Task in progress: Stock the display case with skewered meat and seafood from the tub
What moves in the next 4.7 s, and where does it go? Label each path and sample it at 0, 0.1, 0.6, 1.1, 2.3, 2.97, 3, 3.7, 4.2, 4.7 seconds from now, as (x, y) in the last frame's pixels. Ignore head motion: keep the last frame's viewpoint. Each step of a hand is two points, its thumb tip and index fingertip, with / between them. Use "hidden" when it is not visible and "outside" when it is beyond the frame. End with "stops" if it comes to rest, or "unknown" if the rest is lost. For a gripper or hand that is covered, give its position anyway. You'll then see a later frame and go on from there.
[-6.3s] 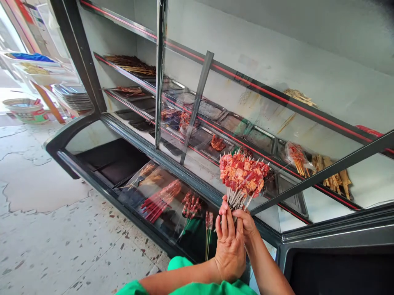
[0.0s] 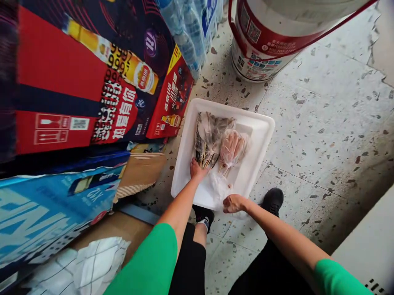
bunch of long fish skewers: (207, 143) (207, 143) (208, 146) (211, 150) hidden hidden hidden hidden hidden hidden
small crumpled plastic bag: (220, 187) (219, 188) (242, 222) hidden hidden hidden hidden hidden hidden hidden
left hand: (207, 168)/(193, 158) (209, 169)/(192, 158) (208, 173)/(202, 168) (211, 177)/(208, 177) unknown
right hand: (225, 211)/(226, 212) (221, 207)/(225, 209) (218, 186)/(216, 181) (207, 191)/(208, 188) unknown

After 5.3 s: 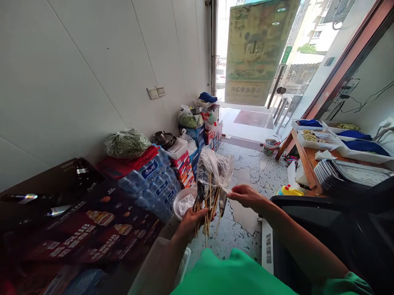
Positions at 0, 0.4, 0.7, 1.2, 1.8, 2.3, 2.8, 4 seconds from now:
bunch of long fish skewers: (211, 186) (208, 183) (197, 188) (180, 200) (170, 203) (166, 198) (162, 196) (162, 205)
large clear plastic wrapping bag: (215, 169) (214, 163) (213, 166) (194, 174) (182, 186) (182, 181) (170, 171) (192, 195)
left hand: (210, 208)/(212, 210) (207, 206)/(209, 206) (197, 206)/(199, 207) (176, 219)/(180, 220) (160, 227)/(165, 226) (161, 218)/(163, 220) (162, 207)/(163, 211) (154, 227)/(155, 233)
right hand: (224, 198)/(234, 202) (226, 181)/(225, 181) (245, 170)/(243, 174) (186, 178)/(192, 172) (168, 158)/(171, 161) (174, 172)/(173, 168) (166, 205)/(170, 208) (192, 164)/(195, 165)

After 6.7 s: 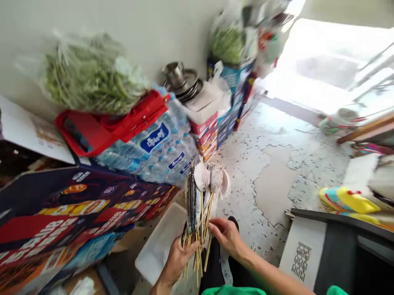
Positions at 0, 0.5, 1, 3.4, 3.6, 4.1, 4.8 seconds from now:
bunch of long fish skewers: (197, 198) outside outside (393, 283) (393, 283) (382, 275) (375, 272)
bunch of round flat fish skewers: (216, 179) outside outside outside stops
round flat fish skewer: (202, 176) outside outside outside outside (390, 283) outside
left hand: (201, 242)/(201, 234) outside outside (368, 286)/(361, 269) (369, 286)/(361, 268) (357, 274)/(352, 260) (352, 263)/(351, 254)
right hand: (212, 223)/(211, 225) outside outside (365, 276)/(356, 271) (378, 282)/(364, 273) (386, 284)/(375, 278) outside

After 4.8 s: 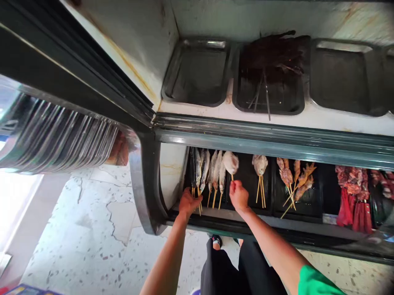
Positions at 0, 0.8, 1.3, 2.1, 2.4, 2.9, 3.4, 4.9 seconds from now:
round flat fish skewer: (231, 162) (240, 166) stops
round flat fish skewer: hidden hidden hidden (224, 173) (238, 171) (234, 168) stops
left hand: (200, 195)/(193, 189) (193, 193)/(188, 186) (202, 195)/(202, 191) (189, 205)/(193, 204) (193, 196)/(195, 186) (194, 198)/(188, 187) (197, 191)/(187, 185) (242, 197)/(236, 192)
right hand: (232, 181)/(232, 183) (220, 196)/(222, 196) (202, 190)/(204, 191) (228, 214)/(231, 221) (240, 201)/(240, 206) (240, 196)/(241, 198) (240, 197)/(244, 197) (291, 195)/(295, 197)

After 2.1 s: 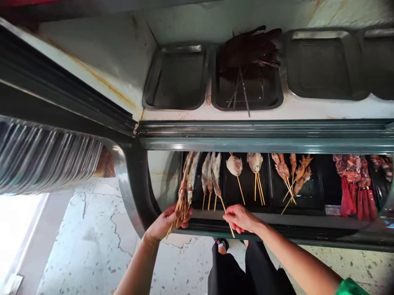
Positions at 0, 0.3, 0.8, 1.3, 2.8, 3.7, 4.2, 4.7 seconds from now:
bunch of long fish skewers: (188, 180) (197, 175) (199, 174) (199, 171) stops
round flat fish skewer: (216, 174) (233, 170) (230, 168) stops
bunch of orange-pink meat skewers: (292, 171) (292, 171) (292, 171) (292, 171) (293, 169) (298, 171) (314, 172) (320, 170)
left hand: (183, 210)/(188, 208) (189, 200)/(191, 190) (192, 202)/(186, 191) (195, 194)/(184, 189) (240, 196)/(234, 192) (247, 214)/(249, 212) stops
right hand: (225, 215)/(229, 222) (239, 200)/(239, 205) (239, 195)/(240, 197) (239, 196)/(243, 195) (291, 189)/(296, 191) (288, 193)/(295, 195) (312, 194)/(309, 196) (314, 187)/(300, 188)

